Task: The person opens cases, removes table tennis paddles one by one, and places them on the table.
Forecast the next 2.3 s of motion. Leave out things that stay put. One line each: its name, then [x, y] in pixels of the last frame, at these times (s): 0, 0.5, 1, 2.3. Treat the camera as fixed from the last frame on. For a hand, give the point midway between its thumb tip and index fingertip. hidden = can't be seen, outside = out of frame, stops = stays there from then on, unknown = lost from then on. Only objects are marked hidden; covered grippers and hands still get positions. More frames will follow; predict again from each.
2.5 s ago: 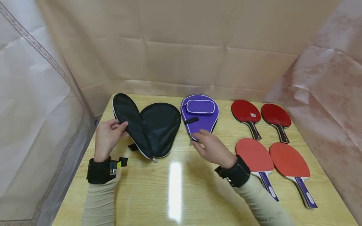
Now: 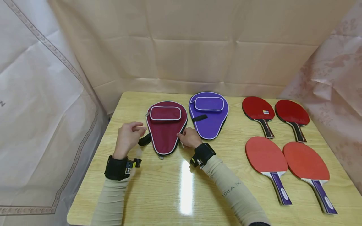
left hand: [146, 126] [166, 131] [172, 138] unknown
right hand: [180, 138] [184, 134] [190, 130] unknown

